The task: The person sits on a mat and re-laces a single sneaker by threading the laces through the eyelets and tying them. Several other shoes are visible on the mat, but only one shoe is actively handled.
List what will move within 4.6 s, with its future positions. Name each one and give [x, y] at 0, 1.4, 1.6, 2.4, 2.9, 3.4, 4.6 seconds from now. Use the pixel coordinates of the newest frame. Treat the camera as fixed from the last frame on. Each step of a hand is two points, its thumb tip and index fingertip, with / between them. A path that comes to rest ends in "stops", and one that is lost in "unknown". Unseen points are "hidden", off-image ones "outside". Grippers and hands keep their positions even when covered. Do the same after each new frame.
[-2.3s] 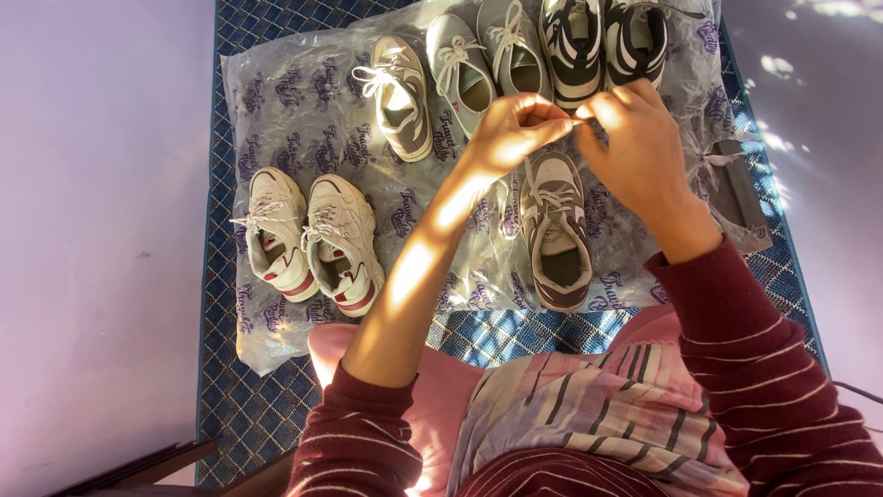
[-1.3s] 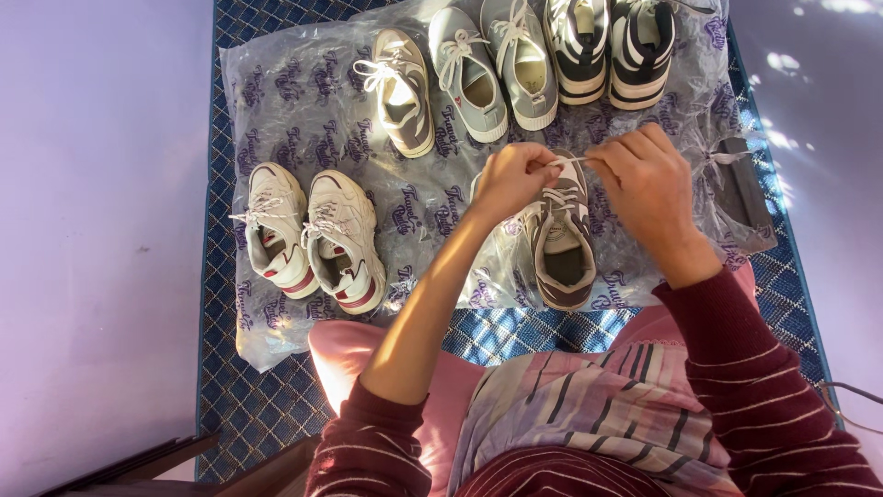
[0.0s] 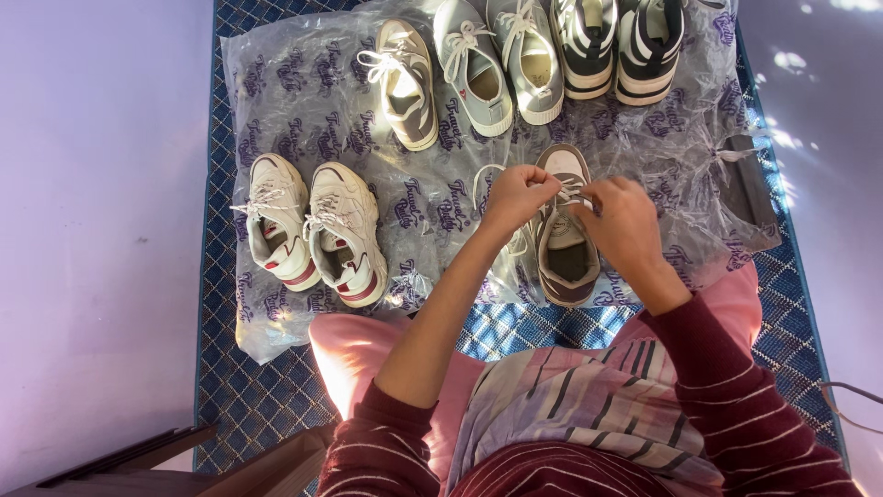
left hand: [558, 184]/[553, 188] [572, 212]/[565, 214] [573, 210]/[565, 211] [574, 211]/[565, 214] [577, 211]/[569, 211] [572, 218]/[567, 209] [555, 224]/[529, 204]
right hand: [571, 206]/[584, 192] [600, 208]/[594, 203] [599, 208]/[593, 202] [598, 210]/[591, 203] [594, 210]/[594, 200] [586, 206]/[585, 203] [600, 216]/[600, 201]

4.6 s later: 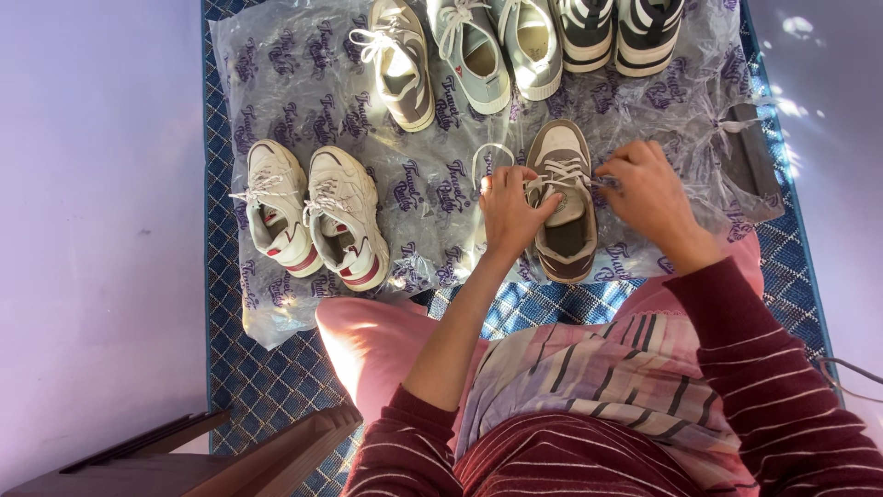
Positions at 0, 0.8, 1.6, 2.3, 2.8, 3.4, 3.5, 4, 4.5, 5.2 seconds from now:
white shoelace: [579, 177] [608, 170] [594, 174] [588, 175] [570, 173] [568, 173] [568, 173] [569, 174] [614, 136] [606, 125]
left hand: [556, 198]/[530, 178] [553, 197]/[524, 170] [554, 197]/[526, 177] [549, 197]/[532, 188] [545, 177]/[532, 187] [530, 188]/[522, 190] [529, 188]/[519, 191] [526, 185]/[520, 187] [622, 153]/[618, 132] [599, 85]/[590, 89]
right hand: [603, 189]/[603, 172] [709, 143]/[705, 138] [620, 165]/[627, 163] [620, 165]/[625, 160] [597, 185]/[596, 176] [601, 183]/[603, 179] [601, 184]/[605, 181] [606, 183]/[610, 180] [632, 131]/[630, 130] [612, 139]/[620, 133]

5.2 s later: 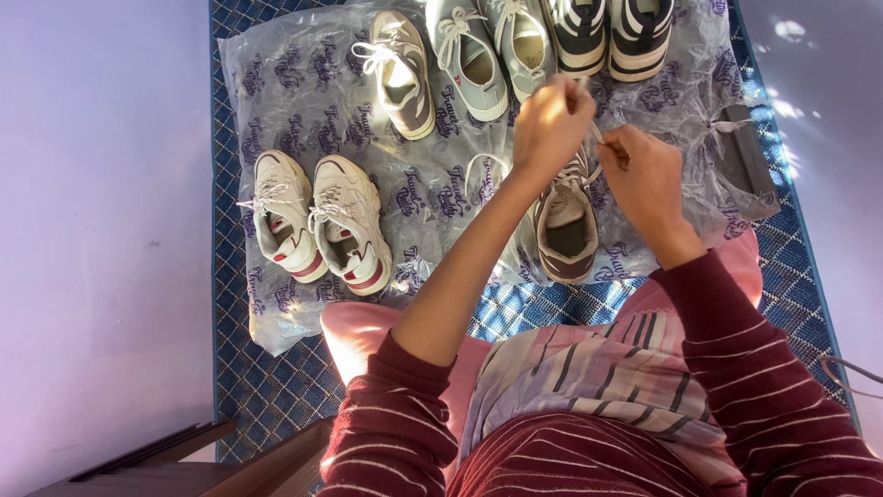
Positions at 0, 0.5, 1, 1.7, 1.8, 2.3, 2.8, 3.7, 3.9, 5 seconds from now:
white shoelace: [595, 134] [575, 136] [549, 156] [571, 137] [575, 139] [574, 158] [560, 179] [548, 180] stops
left hand: [586, 96]/[578, 100] [499, 106]/[503, 114] [505, 120]/[504, 131] [535, 125]/[533, 130] [536, 129]/[534, 134] [573, 154]/[570, 160] [559, 206]/[533, 201] [536, 197]/[537, 195] stops
right hand: [600, 147]/[608, 142] [635, 149]/[643, 144] [623, 164]/[618, 143] [602, 145]/[599, 146] [609, 141]/[604, 140] [577, 161]/[578, 151] [575, 176]/[580, 164] [556, 195]/[559, 192] [553, 198]/[555, 193] [574, 195]/[593, 187]

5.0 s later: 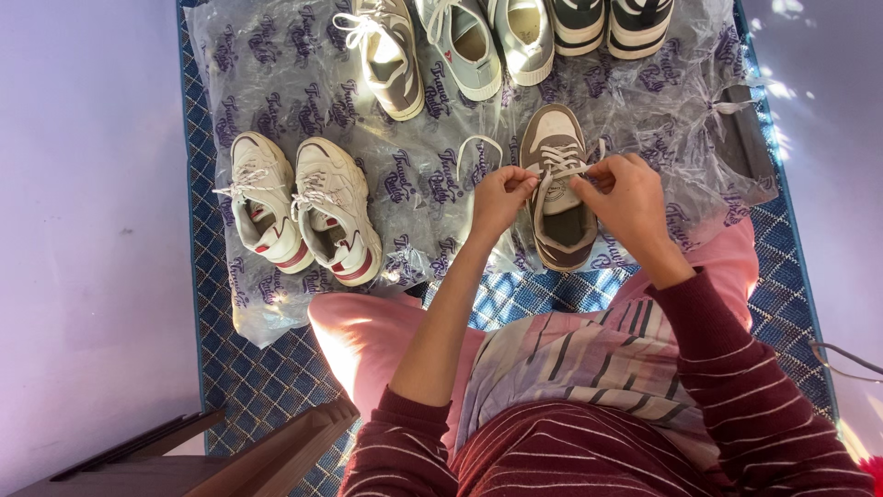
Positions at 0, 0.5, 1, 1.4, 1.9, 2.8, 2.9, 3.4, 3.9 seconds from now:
white shoelace: [550, 170] [538, 175] [545, 172] [541, 172] [533, 171] [538, 172] [536, 172] [544, 170] [533, 172]
left hand: [533, 181]/[533, 181] [492, 171]/[486, 168] [527, 182]/[524, 180] [512, 176]/[512, 166] [486, 166]/[484, 165] [517, 179]/[514, 176] [504, 169]/[502, 166] [534, 180]/[531, 178] [524, 180]/[520, 166]

